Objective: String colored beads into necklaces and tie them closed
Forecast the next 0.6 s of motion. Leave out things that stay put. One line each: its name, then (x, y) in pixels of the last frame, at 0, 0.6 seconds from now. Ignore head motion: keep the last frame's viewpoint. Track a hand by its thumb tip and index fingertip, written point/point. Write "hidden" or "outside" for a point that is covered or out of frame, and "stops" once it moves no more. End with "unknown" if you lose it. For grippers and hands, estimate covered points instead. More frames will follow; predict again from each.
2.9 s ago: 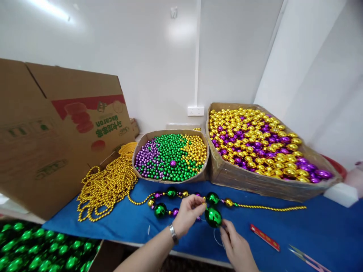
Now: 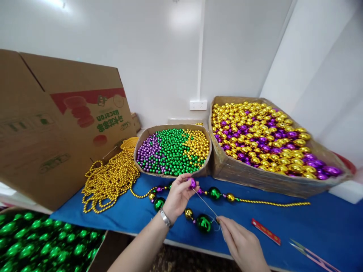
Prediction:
long beading needle: (206, 203) (212, 208)
medium purple bead: (192, 183) (203, 195)
left hand: (192, 180)/(190, 175) (209, 199)/(198, 180)

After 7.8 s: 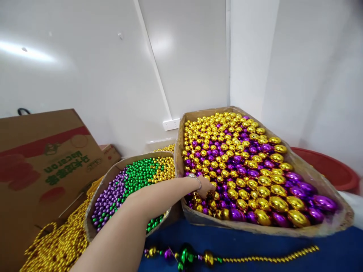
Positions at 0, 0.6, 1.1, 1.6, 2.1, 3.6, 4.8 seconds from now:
long beading needle: hidden hidden (163, 260) (160, 269) outside outside (157, 261)
medium gold bead: hidden (164, 188) (131, 218) outside outside outside outside
left hand: (204, 198)/(211, 194) (164, 192)/(171, 184) (132, 226)/(139, 214) outside/(129, 258) outside/(120, 263) outside (103, 232)/(112, 220)

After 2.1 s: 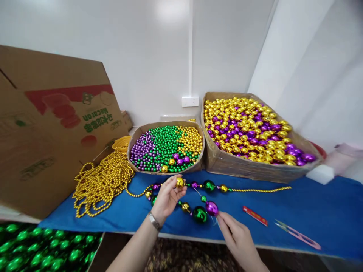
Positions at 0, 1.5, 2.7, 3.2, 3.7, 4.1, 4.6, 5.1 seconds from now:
long beading needle: (196, 191) (195, 202) (203, 177) (200, 180) (196, 182) (187, 185) (189, 187) (205, 191)
medium purple bead: (212, 208) (201, 207) (220, 206) (218, 208) (216, 210) (210, 211) (211, 211) (221, 208)
small green bead: (204, 199) (193, 199) (215, 196) (212, 199) (209, 201) (202, 202) (203, 202) (215, 202)
medium gold bead: (180, 183) (185, 190) (209, 187) (206, 189) (203, 192) (195, 194) (196, 194) (209, 197)
small purple bead: hidden hidden hidden hidden hidden (179, 178) (184, 180) (205, 190)
left hand: (178, 179)/(180, 175) (189, 191)/(187, 184) (167, 157)/(168, 153) (149, 163)/(148, 161) (153, 161)/(154, 160) (178, 176)/(180, 174) (183, 178)/(185, 175) (206, 186)/(204, 185)
right hand: (220, 219)/(213, 214) (211, 218)/(205, 213) (225, 210)/(221, 199) unknown

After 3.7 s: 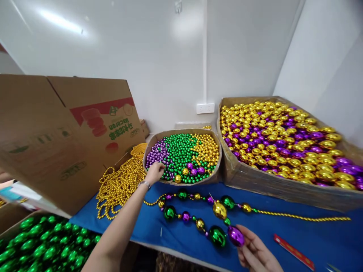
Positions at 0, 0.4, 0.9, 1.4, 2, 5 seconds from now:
long beading needle: (212, 197) (201, 200) (203, 203) (222, 209) (253, 215) (221, 215)
medium purple bead: (236, 236) (229, 236) (229, 236) (243, 234) (262, 249) (199, 226)
small green bead: (227, 222) (219, 223) (219, 223) (236, 225) hidden (209, 226)
medium gold bead: (220, 210) (210, 212) (211, 213) (228, 217) hidden (217, 227)
small purple bead: hidden (193, 191) (198, 194) (223, 209) hidden (229, 234)
left hand: (167, 170)/(167, 169) (191, 189)/(193, 186) (196, 192)/(198, 189) (223, 205)/(221, 203) (246, 198)/(246, 193) (110, 199)/(115, 195)
right hand: (242, 242)/(236, 226) (237, 240)/(230, 226) (238, 241)/(232, 228) (248, 237)/(246, 227) (257, 224)/(249, 219) (234, 252)/(226, 238)

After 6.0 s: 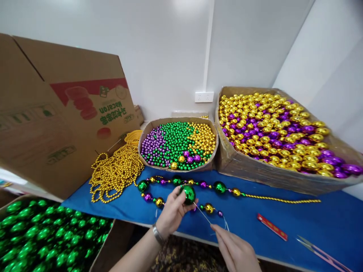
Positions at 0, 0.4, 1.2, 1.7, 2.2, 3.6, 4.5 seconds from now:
long beading needle: (202, 214) (208, 217) (210, 216) (204, 193) (215, 191) (224, 194) (234, 187)
large green bead: (188, 195) (194, 202) (197, 202) (220, 211) (231, 208) (242, 208) (240, 222)
left hand: (186, 192)/(189, 188) (193, 200)/(194, 192) (195, 200)/(195, 193) (196, 179)/(196, 171) (207, 158)/(209, 160) (229, 196)/(228, 192) (202, 159)/(205, 155)
right hand: (221, 237)/(209, 225) (220, 234)/(210, 224) (223, 231)/(212, 222) (229, 228)/(221, 218) (239, 228)/(230, 217) (245, 220)/(239, 215) (245, 208)/(236, 202)

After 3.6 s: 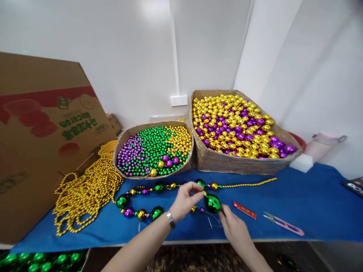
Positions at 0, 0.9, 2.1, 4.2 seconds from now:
long beading needle: (202, 193) (209, 183) (199, 198) (214, 179)
large green bead: (213, 203) (207, 215) stops
small gold bead: (204, 193) hidden hidden (214, 221)
medium purple bead: (176, 160) hidden (182, 178) (220, 196)
left hand: (204, 193)/(204, 190) (180, 162)/(182, 158) (186, 183)/(183, 170) (148, 166)/(149, 164)
right hand: (222, 213)/(217, 209) (218, 201)/(211, 198) (214, 216)/(206, 210) (221, 209)/(218, 205)

